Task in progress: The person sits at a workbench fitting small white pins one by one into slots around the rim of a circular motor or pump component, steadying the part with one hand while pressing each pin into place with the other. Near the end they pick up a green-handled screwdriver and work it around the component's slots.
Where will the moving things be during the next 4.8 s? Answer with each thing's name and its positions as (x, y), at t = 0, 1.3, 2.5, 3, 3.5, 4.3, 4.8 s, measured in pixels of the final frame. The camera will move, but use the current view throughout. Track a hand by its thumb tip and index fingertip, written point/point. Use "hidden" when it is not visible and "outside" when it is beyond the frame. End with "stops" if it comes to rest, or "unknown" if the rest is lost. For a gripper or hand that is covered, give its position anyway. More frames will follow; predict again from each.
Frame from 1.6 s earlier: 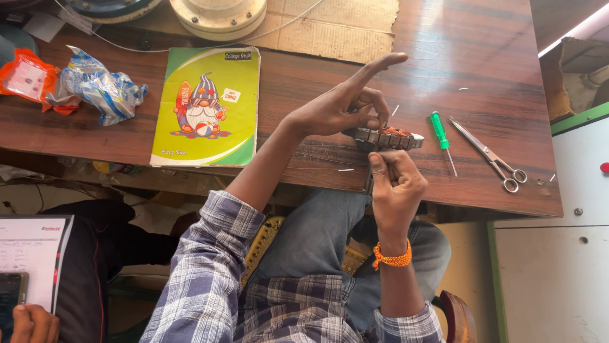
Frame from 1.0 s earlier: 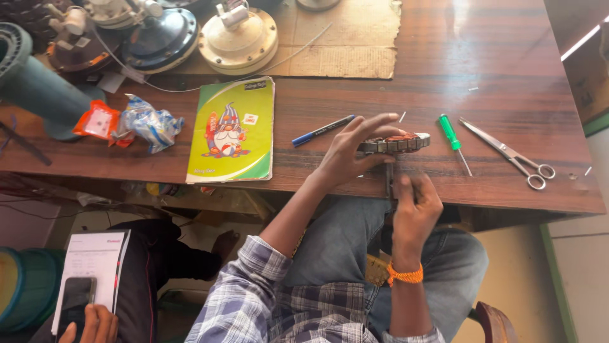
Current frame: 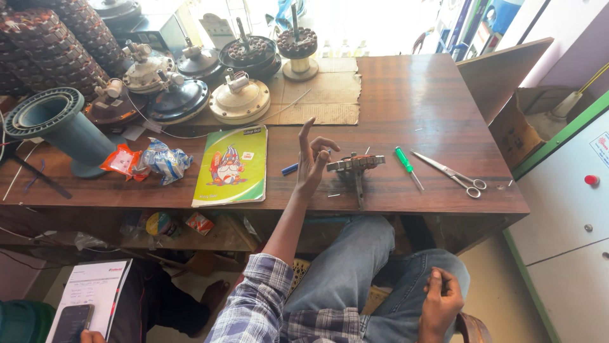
green-handled screwdriver: (408, 168) (408, 168) (408, 168) (413, 169) (452, 172) (444, 176) (436, 175)
left hand: (334, 134)/(313, 95) (314, 141)/(303, 123) (322, 268)/(327, 268) (313, 267)/(318, 268) (315, 259)/(319, 260) (370, 273)/(385, 271) outside
right hand: (437, 263)/(434, 261) (426, 255)/(424, 254) (407, 188)/(414, 169) (426, 187)/(429, 167) (454, 184)/(469, 170) (454, 177)/(447, 182) (452, 180)/(447, 182)

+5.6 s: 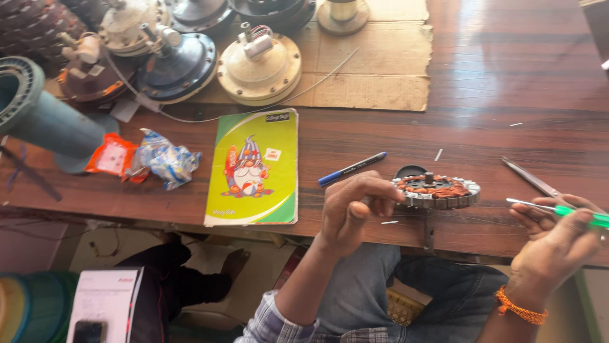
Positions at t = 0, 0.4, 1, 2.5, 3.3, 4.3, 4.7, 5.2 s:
green-handled screwdriver: (566, 212) (570, 214) (563, 214) (572, 213) (569, 220) (543, 226) (540, 221) (517, 215)
round motor stator with copper windings: (434, 191) (433, 191) (438, 196) (445, 193) (443, 193) (440, 195) (443, 195) (446, 195)
left hand: (345, 222)/(388, 206) (360, 207)/(385, 199) (429, 238)/(433, 189) (445, 221)/(448, 178) (449, 218)/(452, 179) (446, 220)/(448, 179) (451, 222)/(451, 170) (451, 220)/(450, 162)
right hand: (588, 218)/(565, 206) (582, 212)/(562, 203) (576, 213)/(553, 204) (590, 214)/(560, 208) (592, 217)/(562, 209) (527, 225)/(553, 198) (514, 212)/(560, 191) (498, 210)/(515, 191)

